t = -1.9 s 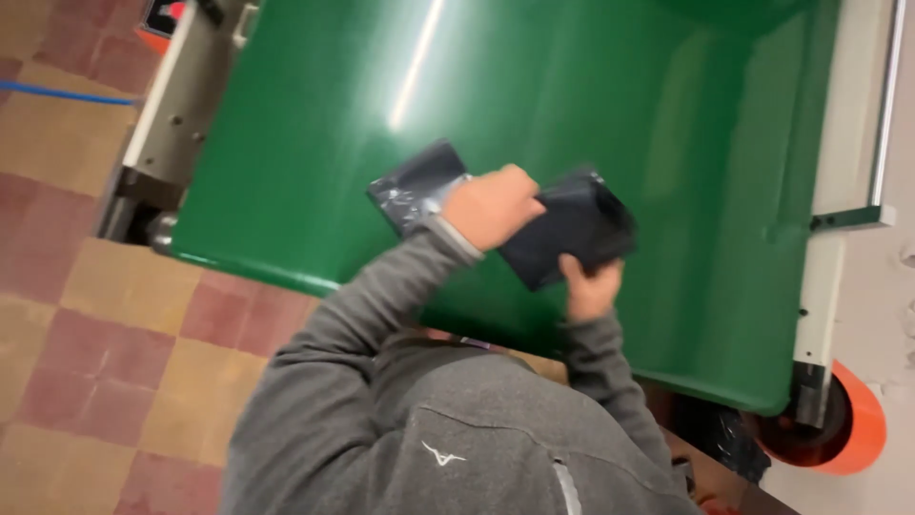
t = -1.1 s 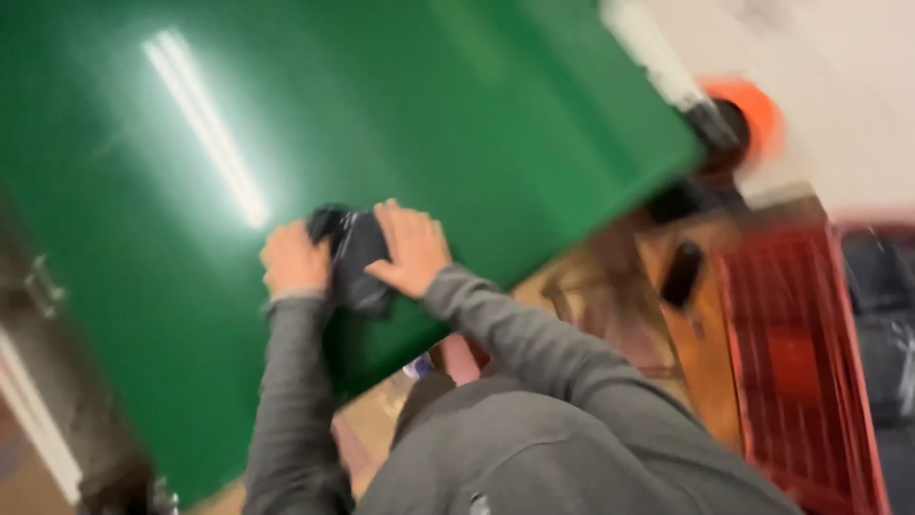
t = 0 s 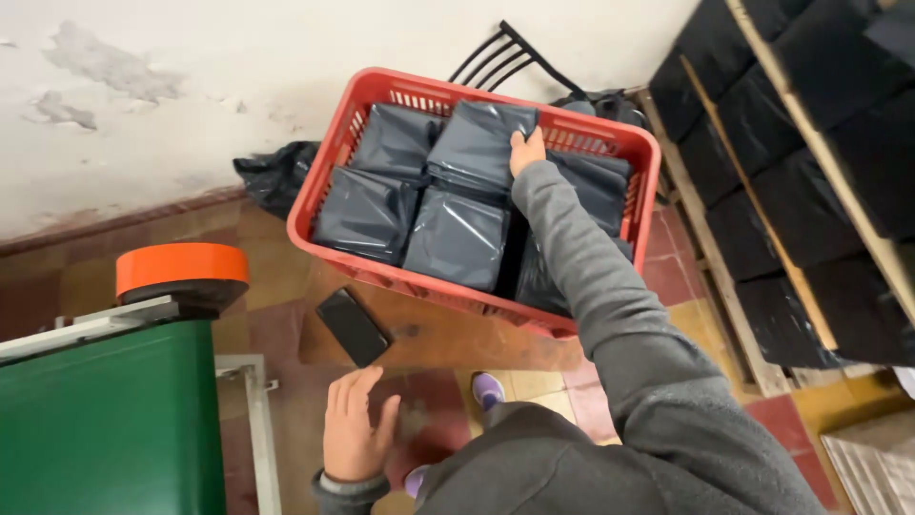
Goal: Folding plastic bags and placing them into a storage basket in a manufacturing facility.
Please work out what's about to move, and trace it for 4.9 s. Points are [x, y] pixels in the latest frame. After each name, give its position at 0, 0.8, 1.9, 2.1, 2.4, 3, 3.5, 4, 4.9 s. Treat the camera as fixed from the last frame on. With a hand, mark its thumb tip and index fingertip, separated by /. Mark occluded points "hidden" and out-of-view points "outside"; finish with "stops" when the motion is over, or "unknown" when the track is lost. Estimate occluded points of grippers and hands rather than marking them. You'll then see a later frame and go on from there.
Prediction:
folded black plastic bag bundle: [482, 146] [465, 169] [426, 187] [426, 187] [426, 187] hidden hidden hidden hidden
left hand: [395, 402]/[377, 373] [370, 448]/[348, 434] outside outside outside outside outside outside outside
right hand: [515, 131]/[522, 118] [461, 180]/[449, 139] [322, 362]/[335, 303] [325, 442]/[313, 400] [296, 490]/[289, 470] [151, 484]/[137, 477] outside outside outside

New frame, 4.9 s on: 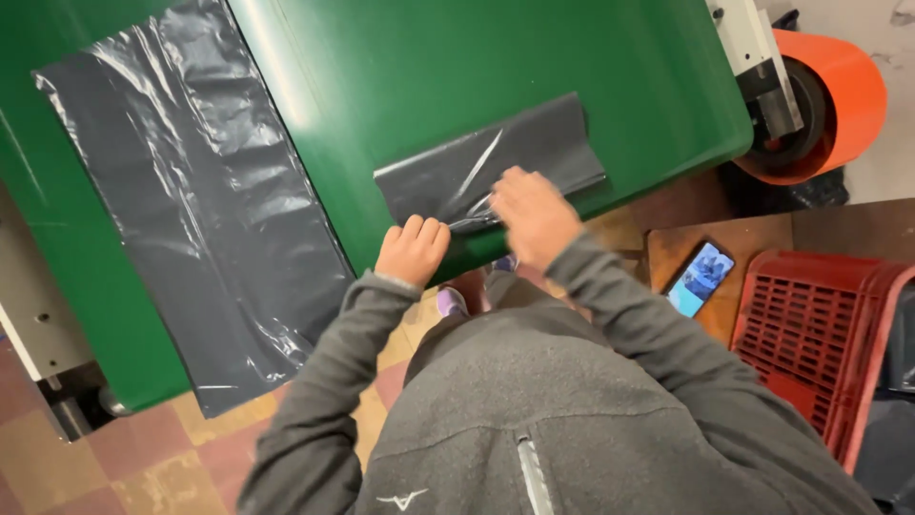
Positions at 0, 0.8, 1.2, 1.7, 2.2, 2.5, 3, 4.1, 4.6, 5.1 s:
black plastic bag: [486, 164] [523, 154] [536, 140] [536, 140] [536, 140] [536, 140] [536, 140] [536, 140] [536, 140] hidden
black plastic bag: [193, 200] [193, 200] [227, 234] [229, 219] [255, 155] [257, 142] [239, 156] [304, 209] [325, 187] [519, 132]
left hand: [443, 247]/[440, 234] [486, 154]/[466, 150] [365, 360]/[313, 317] [216, 393]/[208, 374] [39, 172]/[93, 201] [105, 140]/[101, 146] [124, 159]/[177, 155] [219, 207]/[255, 231] [253, 195]/[228, 192] [473, 120]/[454, 114]
right hand: [516, 227]/[497, 199] [552, 184]/[552, 178] [392, 335]/[355, 303] [337, 331]/[310, 317] [255, 89]/[262, 83] [216, 48]/[204, 14] [192, 89]/[175, 77] [300, 271]/[284, 258] [334, 212]/[340, 214] [546, 144]/[587, 111]

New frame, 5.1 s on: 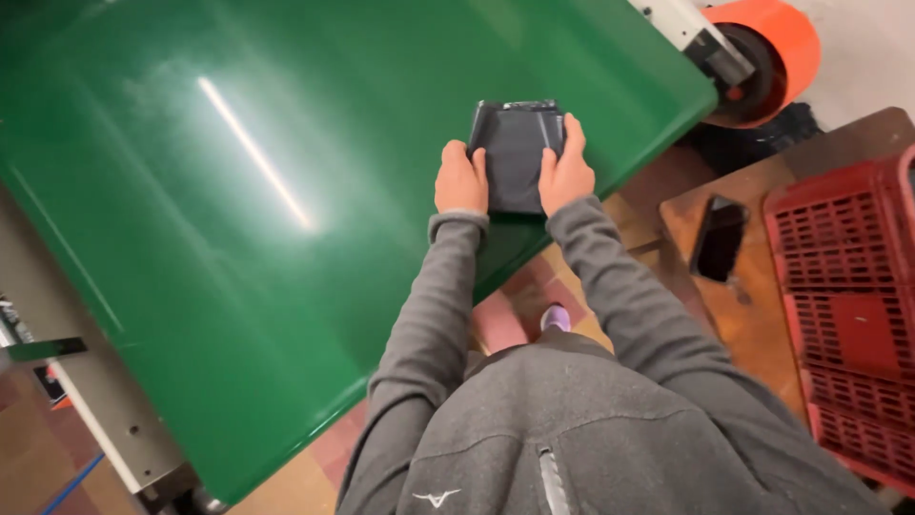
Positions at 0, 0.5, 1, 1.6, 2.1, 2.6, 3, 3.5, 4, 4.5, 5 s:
black plastic bag: [516, 157] [514, 161] [634, 175] outside hidden hidden hidden hidden hidden hidden hidden
black plastic bag: hidden hidden hidden hidden hidden outside outside outside [199, 354] [268, 242] [265, 234]
left hand: [478, 152]/[462, 153] [495, 159]/[470, 149] [622, 162]/[620, 140] [644, 215]/[647, 210] [533, 247]/[535, 270] [435, 330]/[427, 346] [386, 385]/[347, 371] [370, 399]/[320, 365] [325, 453]/[319, 438] [173, 253]/[168, 256] [175, 236]/[142, 237]
right hand: [545, 153]/[570, 117] [548, 162]/[556, 128] [642, 171]/[677, 106] outside outside [480, 289]/[466, 254] [407, 347]/[368, 306] [405, 359]/[355, 320] [440, 336]/[423, 338] [272, 155]/[270, 141] [277, 165]/[268, 143]

